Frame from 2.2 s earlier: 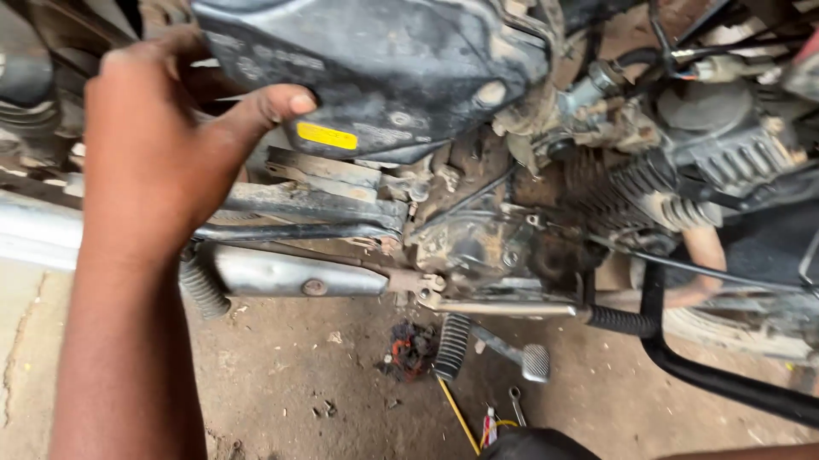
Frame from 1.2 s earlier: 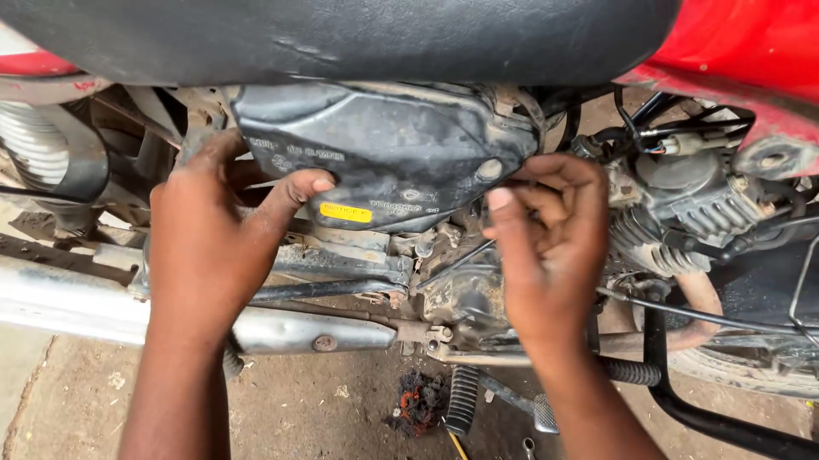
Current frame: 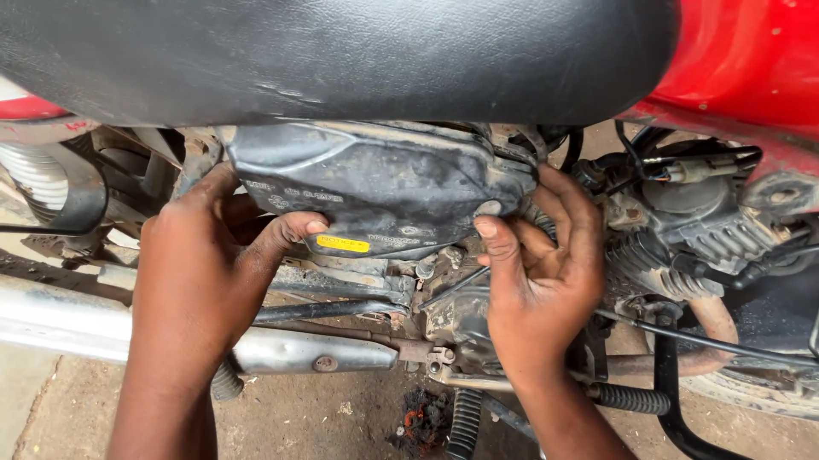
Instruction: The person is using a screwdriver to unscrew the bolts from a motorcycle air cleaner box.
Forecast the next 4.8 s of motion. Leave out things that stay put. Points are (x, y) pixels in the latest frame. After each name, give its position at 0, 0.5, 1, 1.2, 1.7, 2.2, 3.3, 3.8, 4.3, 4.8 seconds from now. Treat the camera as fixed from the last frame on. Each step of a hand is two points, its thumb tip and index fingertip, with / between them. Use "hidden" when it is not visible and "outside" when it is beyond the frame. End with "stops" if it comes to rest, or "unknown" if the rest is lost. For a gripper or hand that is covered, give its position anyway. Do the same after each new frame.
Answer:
black air cleaner cover with yellow label: (377, 188) (378, 188) (382, 189) (382, 190) (386, 189) (386, 183) hidden hidden (385, 185) (394, 193)
left hand: (324, 220)/(274, 178) (328, 218)/(257, 201) (334, 210)/(244, 195) (331, 215)/(234, 180) (327, 214)/(245, 177) (320, 209)/(257, 177) unknown
right hand: (487, 218)/(552, 170) (485, 214)/(547, 166) (487, 210)/(547, 166) (491, 209)/(549, 164) (293, 403)/(310, 407) (293, 377)/(330, 375) outside outside unknown

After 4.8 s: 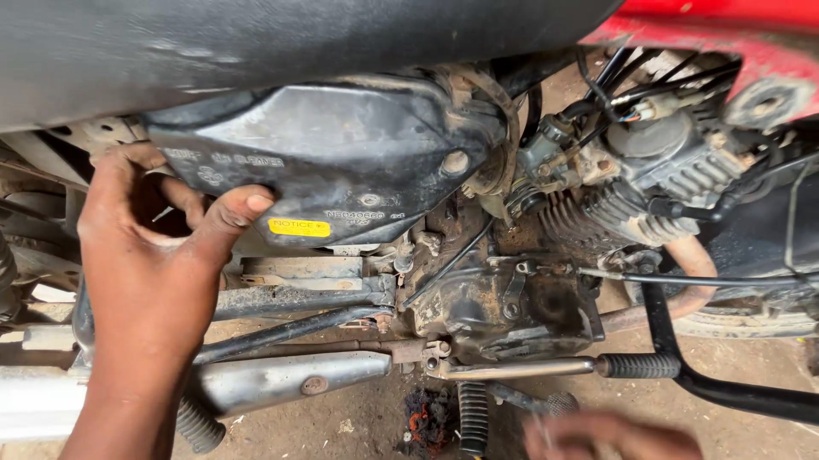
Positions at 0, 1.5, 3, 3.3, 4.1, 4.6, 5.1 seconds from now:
black air cleaner cover with yellow label: (330, 160) (315, 149) stops
small metal screw: (541, 428) (511, 151) (528, 148) (527, 149) (531, 148) (523, 150) (528, 143)
left hand: (266, 194)/(180, 169) (259, 185)/(174, 168) (261, 188)/(175, 180) (261, 185)/(174, 179) (257, 187)/(171, 182) stops
right hand: (555, 452)/(554, 429) (449, 159)/(450, 149) (448, 163)/(467, 160) (451, 162)/(466, 156) (456, 163)/(466, 155) (456, 159)/(461, 149) (457, 159)/(471, 146)

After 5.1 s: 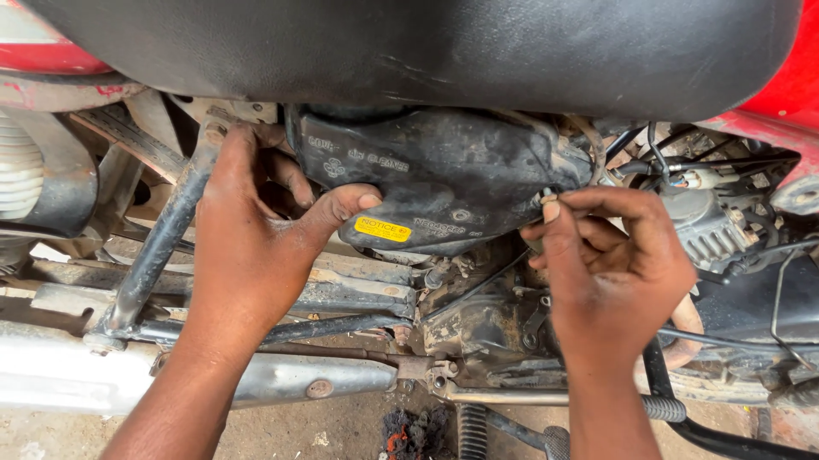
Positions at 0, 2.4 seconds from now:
small metal screw: (546, 195) (353, 161)

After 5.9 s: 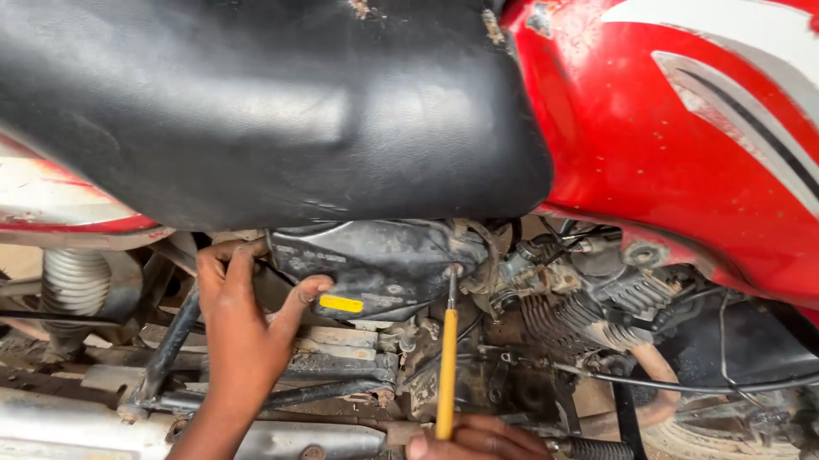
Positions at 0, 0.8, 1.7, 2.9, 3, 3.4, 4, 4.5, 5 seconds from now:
yellow-handled screwdriver: (448, 358) (428, 351) (417, 352) (432, 356) (437, 350) (437, 350) (421, 356) (412, 419) outside
left hand: (329, 285)/(267, 251) (323, 283)/(263, 247) (323, 282)/(263, 248) (323, 283)/(266, 252) (323, 282)/(265, 252) (322, 282)/(265, 254) (316, 281)/(259, 251) (316, 295)/(269, 269) (315, 309)/(285, 260)
right hand: outside/(428, 441) (387, 456)/(395, 422) (383, 440)/(384, 428) (409, 419)/(406, 407) (413, 417)/(407, 401) (401, 366)/(437, 362) (428, 369)/(415, 356) (409, 451)/(407, 435) outside

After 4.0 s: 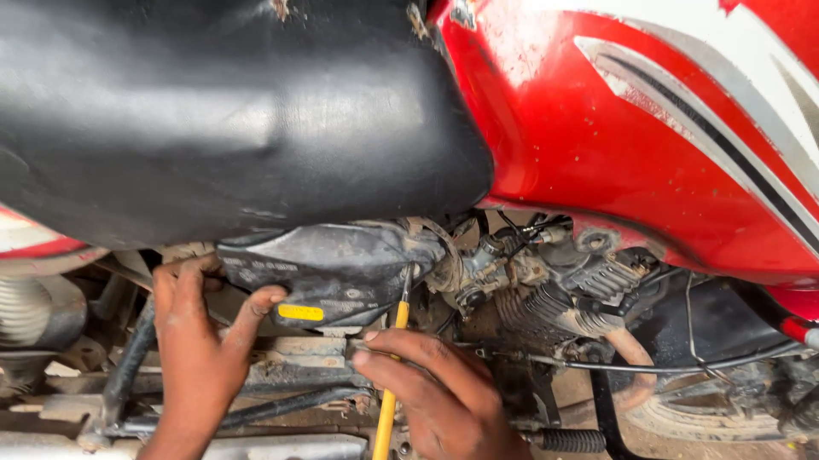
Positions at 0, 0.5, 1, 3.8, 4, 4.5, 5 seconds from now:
black air cleaner cover with yellow label: (330, 272) (330, 264) (350, 282) (330, 278) stops
yellow-handled screwdriver: (394, 358) (395, 415) outside hidden hidden outside outside
small metal screw: hidden hidden outside outside (396, 341) (391, 337) (387, 333)
left hand: (280, 291)/(218, 265) (283, 305)/(233, 283) (283, 320)/(248, 272) (292, 318)/(228, 265) (294, 323)/(228, 280) (296, 322)/(220, 284) (295, 317)/(227, 281)
right hand: (393, 370)/(375, 358) (381, 456)/(378, 439) outside (448, 450)/(442, 427) (403, 365)/(405, 354) (388, 339)/(395, 336) (391, 340)/(400, 349)

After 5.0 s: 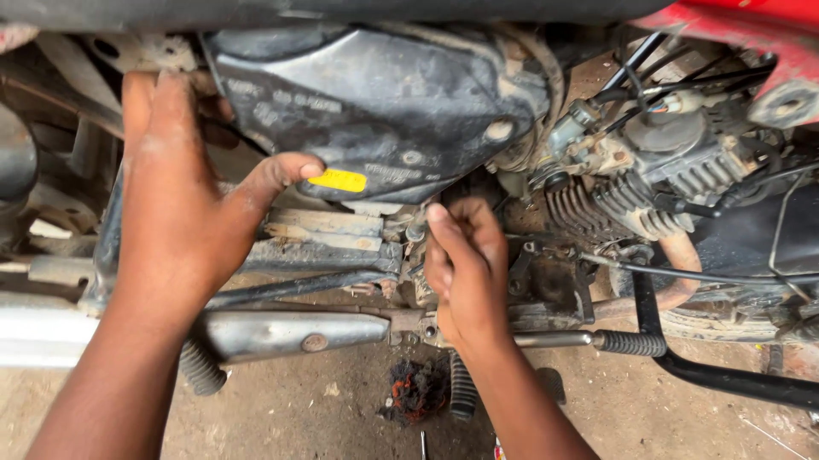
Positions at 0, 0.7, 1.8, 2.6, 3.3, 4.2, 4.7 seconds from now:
black air cleaner cover with yellow label: (371, 112) (390, 104) (389, 102) (384, 96) (384, 78) (391, 97) (401, 89)
small metal screw: hidden hidden hidden (323, 353) (267, 165) hidden hidden
left hand: (320, 165)/(217, 95) (332, 167)/(223, 90) (324, 166)/(232, 96) (325, 164)/(238, 94) (309, 148)/(223, 78) (259, 143)/(210, 97) (251, 124)/(182, 55)
right hand: (434, 214)/(442, 226) (351, 448)/(373, 430) (319, 421)/(328, 425) (324, 358)/(296, 372) (305, 182)/(292, 157) (170, 6)/outside outside

